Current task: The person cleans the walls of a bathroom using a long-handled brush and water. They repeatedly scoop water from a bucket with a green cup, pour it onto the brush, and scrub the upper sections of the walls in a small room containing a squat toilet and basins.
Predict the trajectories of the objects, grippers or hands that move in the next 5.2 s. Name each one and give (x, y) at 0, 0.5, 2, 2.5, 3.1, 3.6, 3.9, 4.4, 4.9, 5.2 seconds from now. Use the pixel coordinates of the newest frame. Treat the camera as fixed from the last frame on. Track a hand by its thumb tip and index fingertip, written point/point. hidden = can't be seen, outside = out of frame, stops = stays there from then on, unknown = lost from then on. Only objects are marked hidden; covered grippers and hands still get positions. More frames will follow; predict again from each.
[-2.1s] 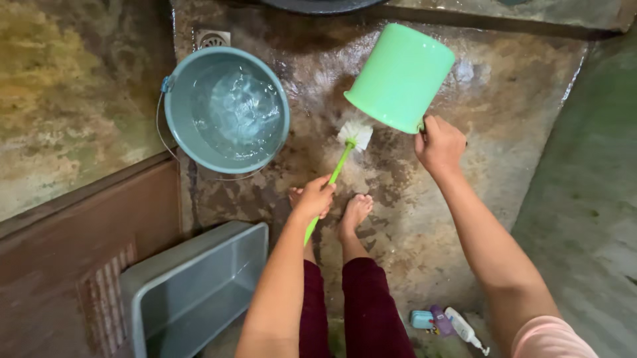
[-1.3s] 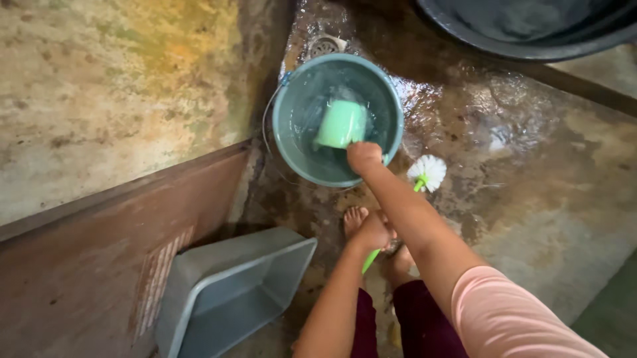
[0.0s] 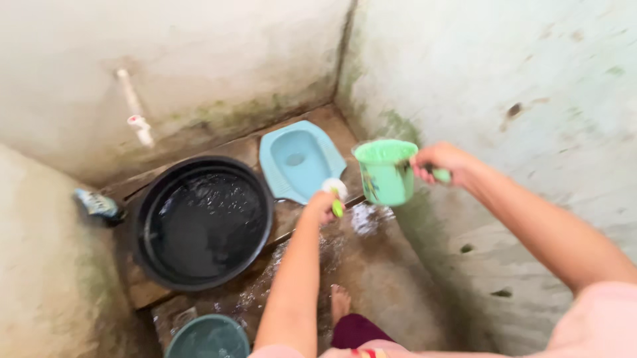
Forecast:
green plastic water scoop: (385, 172) outside (425, 4) (434, 214) outside (430, 111) (363, 153) (237, 318) (211, 340) (216, 357)
green-handled white bristle brush: (335, 199) (354, 97) (332, 110) (328, 139) (300, 137) (306, 169) (308, 212) (291, 353) outside outside
left hand: (339, 196)/(342, 196) (357, 99)/(359, 99) (337, 109)/(339, 108) (331, 134)/(334, 136) (305, 137)/(306, 136) (311, 171)/(312, 171) (313, 218)/(313, 218) outside outside outside
right hand: (413, 162)/(412, 165) outside outside (436, 185)/(431, 185) outside (417, 133)/(414, 121) (377, 173)/(373, 182) (274, 300)/(274, 301) (239, 344)/(240, 340) (235, 347)/(240, 341)

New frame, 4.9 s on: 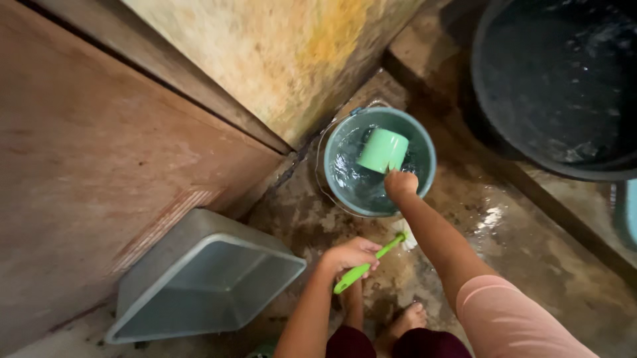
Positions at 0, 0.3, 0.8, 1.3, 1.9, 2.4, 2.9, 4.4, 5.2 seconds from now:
green plastic water scoop: (383, 151) (369, 165) (460, 187) (503, 201) (406, 142) (377, 166) (434, 179) hidden hidden
green-handled white bristle brush: (379, 254) (381, 262) (400, 251) (403, 263) (417, 261) (388, 259) (412, 277) outside outside
left hand: (377, 264)/(384, 250) (378, 274)/(385, 262) (377, 280)/(390, 261) (403, 274)/(393, 272) (402, 275)/(411, 261) (377, 271)/(384, 260) (397, 293)/(404, 279) outside outside
right hand: (391, 186)/(392, 184) (387, 183)/(392, 186) (499, 237)/(508, 229) (530, 261)/(541, 260) (432, 195)/(430, 180) (377, 198)/(377, 198) (453, 229)/(448, 240) unknown

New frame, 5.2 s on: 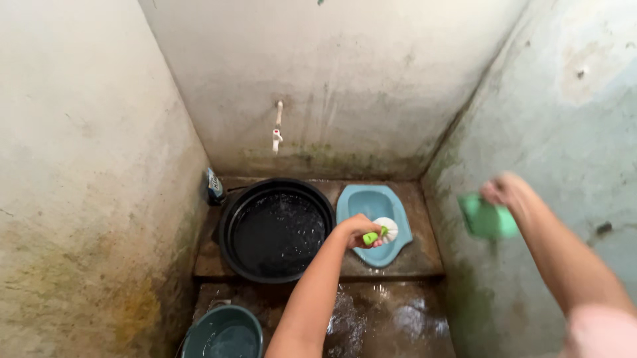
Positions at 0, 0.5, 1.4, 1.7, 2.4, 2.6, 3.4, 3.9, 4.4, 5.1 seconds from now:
green plastic water scoop: (488, 216) (436, 241) (353, 283) (253, 342) (234, 344) (234, 344) hidden hidden hidden hidden
green-handled white bristle brush: (379, 234) (366, 211) outside outside outside (370, 323) (433, 83) outside outside outside
left hand: (382, 232)/(383, 236) (366, 214)/(368, 218) outside outside outside (375, 334)/(376, 334) (438, 97)/(429, 86) outside outside/(391, 3) outside

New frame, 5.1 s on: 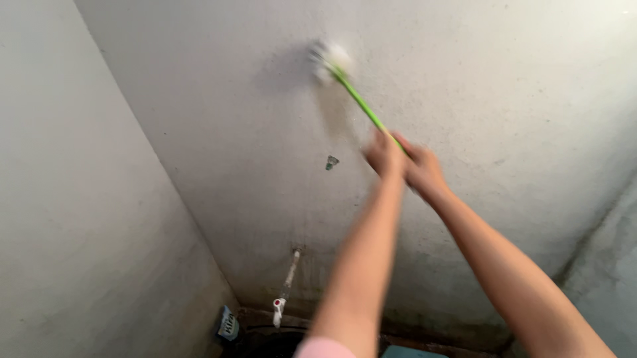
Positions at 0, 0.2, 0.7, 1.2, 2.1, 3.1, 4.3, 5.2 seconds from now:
green-handled white bristle brush: (364, 106) (343, 90) (342, 87) (336, 90) (427, 169) (415, 111) (416, 139) (456, 136)
left hand: (381, 128)/(392, 138) (370, 110)/(386, 115) (374, 106)/(393, 110) (370, 107)/(386, 110) (443, 180)/(443, 179) (429, 137)/(433, 149) (427, 167)/(429, 176) (459, 162)/(461, 179)
right hand: (392, 155)/(394, 139) (389, 135)/(389, 124) (390, 129)/(397, 117) (402, 128)/(394, 115) (455, 201)/(446, 208) (437, 162)/(424, 175) (431, 191)/(422, 195) (461, 191)/(450, 193)

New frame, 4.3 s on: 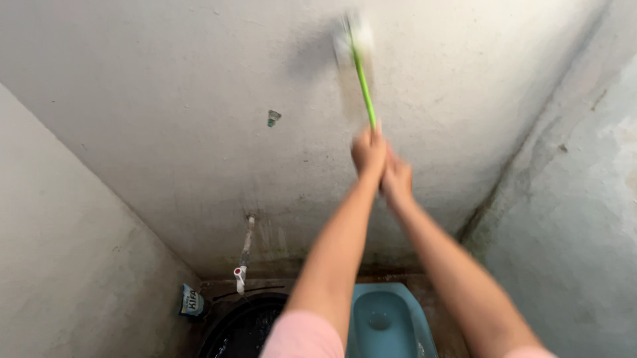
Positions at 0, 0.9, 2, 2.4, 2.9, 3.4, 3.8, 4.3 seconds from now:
green-handled white bristle brush: (365, 92) (404, 85) (412, 140) (427, 86) (435, 72) (454, 72) (429, 131) (436, 142)
left hand: (379, 121)/(381, 130) (409, 113)/(411, 130) (421, 167)/(425, 180) (432, 118)/(433, 124) (438, 99)/(436, 113) (454, 99)/(449, 120) (436, 162)/(431, 176) (443, 166)/(439, 177)
right hand: (385, 145)/(375, 149) (412, 141)/(401, 144) (424, 196)/(422, 189) (439, 145)/(427, 144) (435, 135)/(425, 132) (449, 135)/(438, 136) (430, 191)/(426, 187) (435, 195)/(430, 193)

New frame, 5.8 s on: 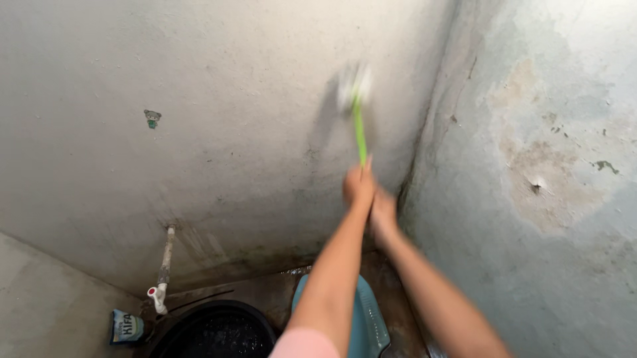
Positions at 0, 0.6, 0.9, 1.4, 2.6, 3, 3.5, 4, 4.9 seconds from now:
green-handled white bristle brush: (359, 132) (347, 161) (348, 164) (364, 148) (305, 111) (259, 99) (264, 95) (258, 100) (278, 98)
left hand: (372, 148)/(371, 165) (363, 180)/(367, 189) (373, 188)/(376, 188) (377, 185)/(382, 177) (328, 129)/(341, 132) (289, 118)/(303, 118) (290, 118)/(305, 124) (288, 120)/(304, 128) (304, 117)/(323, 125)
right hand: (372, 180)/(366, 174) (369, 206)/(366, 204) (384, 212)/(385, 208) (385, 201)/(380, 208) (341, 151)/(344, 139) (310, 143)/(312, 132) (309, 145)/(312, 137) (309, 145)/(314, 137) (323, 152)/(328, 149)

